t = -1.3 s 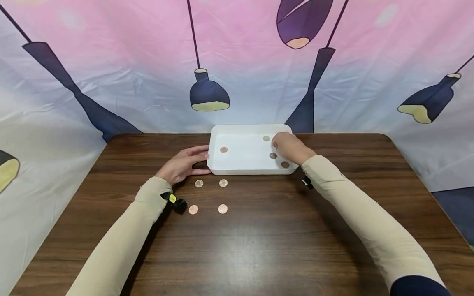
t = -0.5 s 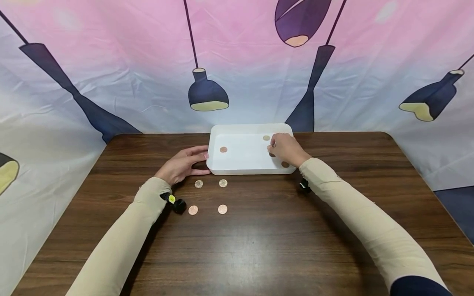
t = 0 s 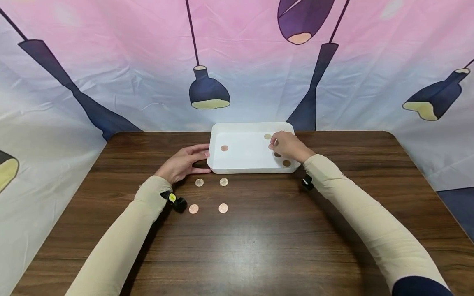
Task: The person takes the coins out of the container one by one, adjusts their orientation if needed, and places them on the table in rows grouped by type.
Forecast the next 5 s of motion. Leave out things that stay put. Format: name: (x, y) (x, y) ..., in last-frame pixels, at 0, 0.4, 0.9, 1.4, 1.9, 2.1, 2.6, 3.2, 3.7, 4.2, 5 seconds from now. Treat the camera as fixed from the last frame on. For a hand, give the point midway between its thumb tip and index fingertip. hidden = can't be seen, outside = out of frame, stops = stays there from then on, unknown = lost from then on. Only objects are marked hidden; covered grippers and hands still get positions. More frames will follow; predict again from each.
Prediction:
copper coin: (271, 146) (270, 148) (271, 146) (271, 148) (266, 151) (263, 158) (255, 186) (255, 207) stops
right hand: (265, 147) (265, 148) (262, 146) (263, 148) (258, 152) (256, 160) (249, 188) (250, 211) (247, 212) (246, 207) (274, 152)

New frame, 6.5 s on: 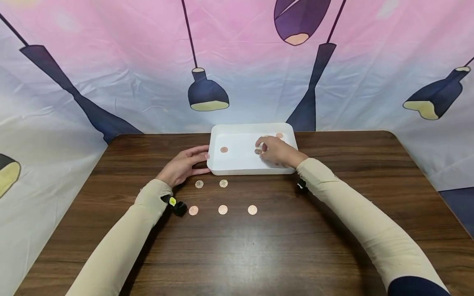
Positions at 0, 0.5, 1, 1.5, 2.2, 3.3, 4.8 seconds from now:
pale gold coin: (258, 151) (259, 151) (259, 152) (259, 154) (260, 156) (249, 185) (249, 183)
right hand: (253, 152) (253, 154) (252, 154) (251, 156) (254, 158) (244, 186) (246, 185)

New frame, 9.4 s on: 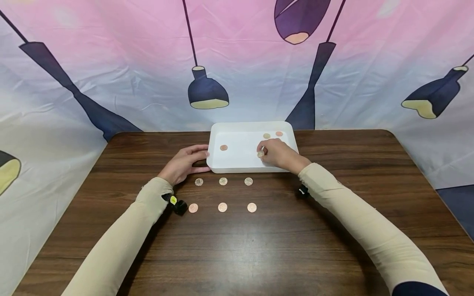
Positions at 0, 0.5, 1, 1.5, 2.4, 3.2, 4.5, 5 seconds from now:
pale gold coin: (261, 154) (268, 154) (273, 175) (277, 180) (273, 180) (274, 181) hidden hidden
right hand: (254, 155) (261, 156) (266, 177) (272, 182) (268, 183) (270, 178) (222, 146) (215, 146)

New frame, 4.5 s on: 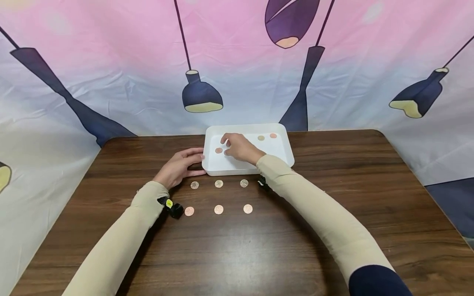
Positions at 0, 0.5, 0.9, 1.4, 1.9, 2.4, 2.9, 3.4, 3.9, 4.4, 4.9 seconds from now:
copper coin: (218, 150) (218, 150) (219, 151) (221, 149) (224, 152) (237, 152) (265, 167) (277, 198) (274, 204) stops
right hand: (217, 149) (210, 149) (212, 151) (213, 151) (217, 153) (229, 153) (259, 170) (271, 201) (269, 207) stops

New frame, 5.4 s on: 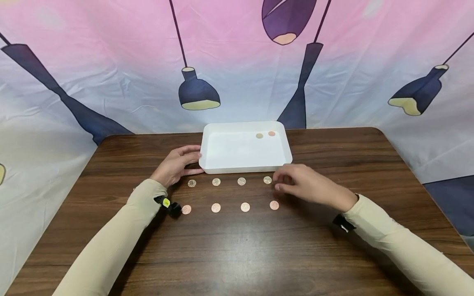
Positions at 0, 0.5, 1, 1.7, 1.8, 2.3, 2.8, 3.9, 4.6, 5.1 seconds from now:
copper coin: (272, 134) (272, 134) (264, 140) (254, 148) (253, 147) (253, 146) (253, 146) (251, 148) (253, 151) (263, 149)
right hand: (270, 186) (263, 146) (263, 145) (254, 152) (251, 151) (247, 146) (246, 148) (244, 149) (245, 152) (256, 151)

